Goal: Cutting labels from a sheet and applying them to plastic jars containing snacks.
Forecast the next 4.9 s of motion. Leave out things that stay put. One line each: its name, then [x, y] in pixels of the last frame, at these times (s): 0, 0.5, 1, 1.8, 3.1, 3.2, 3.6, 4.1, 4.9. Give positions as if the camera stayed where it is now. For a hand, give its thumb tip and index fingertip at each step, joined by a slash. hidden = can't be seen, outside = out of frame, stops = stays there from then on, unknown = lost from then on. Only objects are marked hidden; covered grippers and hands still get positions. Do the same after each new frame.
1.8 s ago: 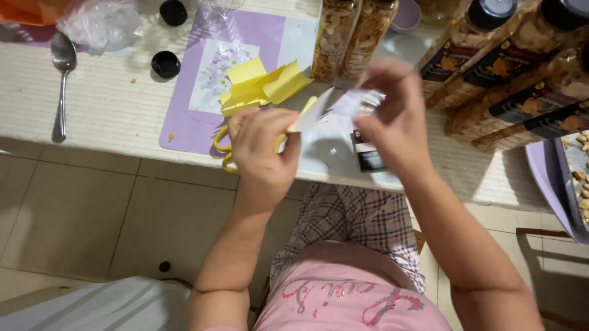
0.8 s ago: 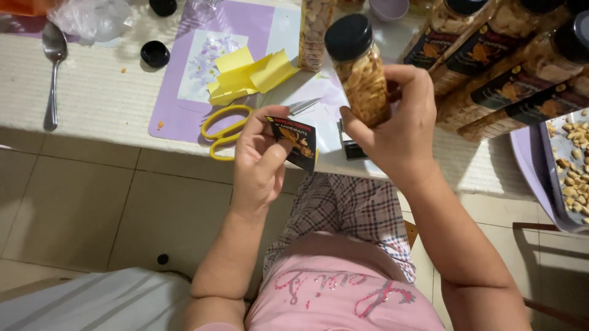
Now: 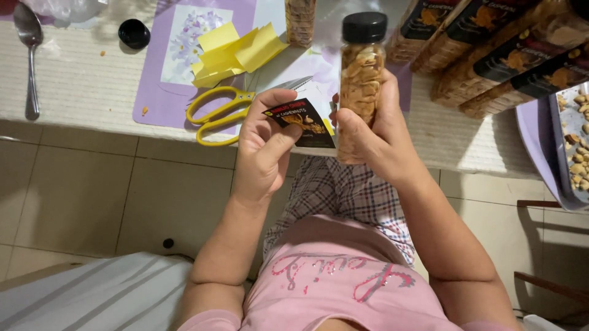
black-capped snack jar: [361, 87] [359, 80] [359, 84] [355, 96] [346, 101] [346, 100] [346, 100] [345, 98] [340, 104]
black garlic chips label: [301, 123] [297, 121] [296, 122] [294, 112] [348, 99] [349, 98] [350, 98] [350, 96] [347, 119]
left hand: [299, 126]/[292, 97] [295, 126]/[286, 98] [294, 126]/[284, 101] [293, 120]/[280, 93] [338, 110]/[311, 64] [339, 109]/[311, 65] [340, 108]/[310, 63] [342, 109]/[309, 64] [349, 117]/[319, 55]
right hand: [342, 112]/[358, 74] [344, 122]/[375, 70] [342, 123]/[377, 75] [387, 99]/[351, 71] [354, 132]/[347, 90] [354, 133]/[348, 88] [356, 123]/[351, 89] [354, 120]/[349, 88] [349, 140]/[346, 104]

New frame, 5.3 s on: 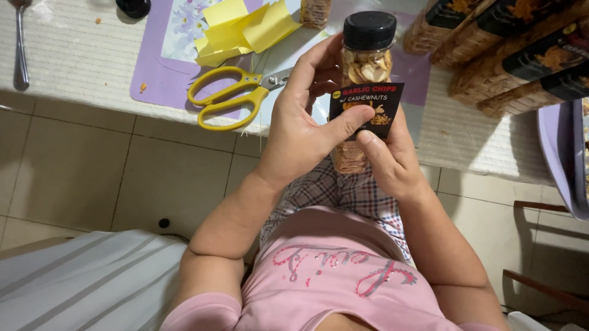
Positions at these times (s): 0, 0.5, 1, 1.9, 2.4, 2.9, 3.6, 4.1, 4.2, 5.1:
black-capped snack jar: [362, 92] [361, 85] [364, 78] [364, 77] [363, 71] [366, 79] [370, 94] [373, 92] [373, 91] [383, 110]
black garlic chips label: [365, 110] [366, 104] [369, 82] [371, 80] [370, 82] [371, 102] [372, 125] [376, 120] [375, 117] [386, 116]
left hand: [370, 108]/[342, 37] [370, 102]/[339, 31] [374, 81]/[345, 19] [379, 78]/[350, 24] [378, 79]/[341, 4] [375, 98]/[350, 21] [385, 120]/[363, 54] [374, 106]/[363, 49] [365, 104]/[360, 44] [371, 163]/[373, 158]
right hand: [365, 131]/[360, 96] [368, 128]/[366, 92] [380, 107]/[366, 69] [376, 103]/[367, 67] [370, 105]/[371, 66] [367, 121]/[379, 67] [366, 137]/[387, 74] [368, 137]/[388, 80] [367, 133]/[387, 79] [404, 89]/[392, 61]

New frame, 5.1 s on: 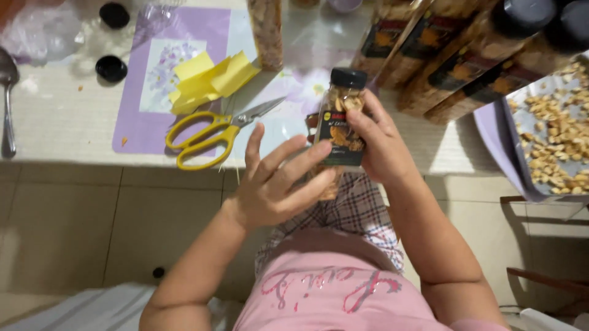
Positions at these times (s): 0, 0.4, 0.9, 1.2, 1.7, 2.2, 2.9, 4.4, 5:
black-capped snack jar: [338, 131] [328, 139] [328, 144] [327, 141] [347, 112] [359, 88] [352, 97] [315, 103] [314, 101]
black garlic chips label: [341, 136] [333, 139] [334, 149] [330, 145] [350, 117] [350, 99] [346, 120] [312, 126] hidden
yellow label backing paper: hidden [346, 157] [340, 167] [336, 172] [232, 68] [242, 82] stops
left hand: [331, 179]/[332, 174] [333, 166]/[336, 158] [322, 158]/[315, 167] [321, 174]/[316, 183] [256, 107]/[264, 82] [374, 183]/[361, 122] [351, 150]/[332, 91] [334, 121]/[290, 60] [336, 111]/[313, 57]
right hand: [350, 112]/[338, 90] [339, 119]/[326, 94] [331, 124]/[321, 102] [325, 133]/[320, 111] [351, 105]/[345, 85] [363, 88]/[353, 75] [350, 109]/[347, 79] [302, 162]/[328, 75] [301, 158]/[321, 84]

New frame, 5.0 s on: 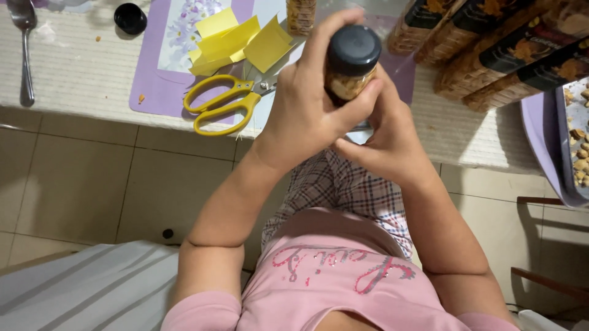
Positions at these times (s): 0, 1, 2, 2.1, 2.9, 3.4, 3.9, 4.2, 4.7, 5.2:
black-capped snack jar: [350, 72] outside [388, 17] stops
black-capped snack jar: [301, 17] [301, 17] outside outside [337, 45] [332, 55] [344, 45] [339, 46] [338, 45] [328, 44]
black garlic chips label: hidden [393, 15] [399, 4] stops
left hand: [375, 85]/[358, 18] [408, 36]/outside outside outside [343, 78]/[303, 48] [357, 81]/[313, 36] [361, 81]/[322, 22] [358, 82]/[315, 27] [353, 86]/[318, 29] [346, 81]/[311, 25]
right hand: [327, 135]/[360, 53] [410, 71]/[478, 16] [411, 98]/[426, 68] [410, 100]/[425, 71] [401, 101]/[413, 77] [396, 103]/[410, 78] [396, 103]/[408, 79] [395, 103]/[407, 78] [359, 110]/[370, 80] [357, 107]/[364, 76]

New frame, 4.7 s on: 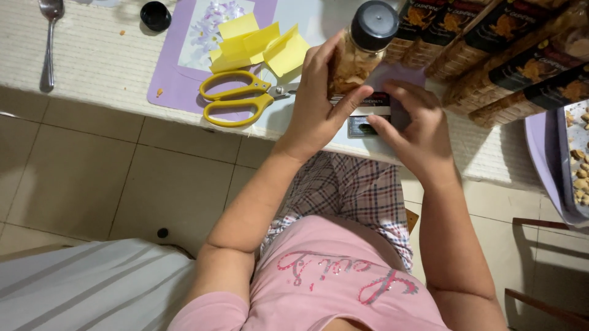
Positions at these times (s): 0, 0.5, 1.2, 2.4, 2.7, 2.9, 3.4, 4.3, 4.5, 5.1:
black-capped snack jar: [359, 51] [349, 49] [351, 68] stops
black garlic chips label: hidden [371, 101] [377, 112] [419, 98] [412, 104] [410, 107] [422, 111] [438, 111] stops
yellow-handled scissors: [254, 96] [254, 96] [254, 96] [254, 96] [261, 95] [255, 102] [270, 153] [361, 160] stops
left hand: [369, 91]/[339, 35] [362, 86]/[333, 32] [345, 108]/[306, 63] [246, 105]/[263, 85] [246, 113]/[254, 88] [231, 120]/[241, 91] [309, 175]/[294, 150] [345, 182]/[353, 142] [347, 180]/[353, 142] [349, 180]/[354, 143]
right hand: [370, 116]/[383, 88] [368, 114]/[377, 84] [378, 113]/[382, 102] [417, 99]/[430, 89] [400, 115]/[424, 99] [402, 120]/[419, 96] [399, 122]/[427, 108] [406, 126]/[442, 107] stops

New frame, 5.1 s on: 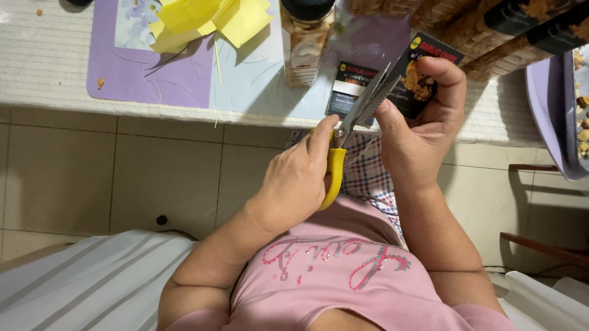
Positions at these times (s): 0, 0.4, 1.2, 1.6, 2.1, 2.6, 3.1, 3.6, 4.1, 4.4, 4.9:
black garlic chips label: [419, 75] [418, 74] [418, 76] [419, 77] [422, 77] [421, 79] [410, 86] [410, 87] [400, 91] [400, 90] [390, 94]
right hand: [381, 97]/[424, 67] [383, 99]/[425, 67] [382, 98]/[424, 66] [384, 99]/[425, 68] [383, 99]/[424, 70] [382, 98]/[423, 72] [373, 106]/[408, 83] [373, 106]/[409, 85] [359, 113]/[402, 87] [358, 112]/[401, 86] [353, 115]/[392, 87]

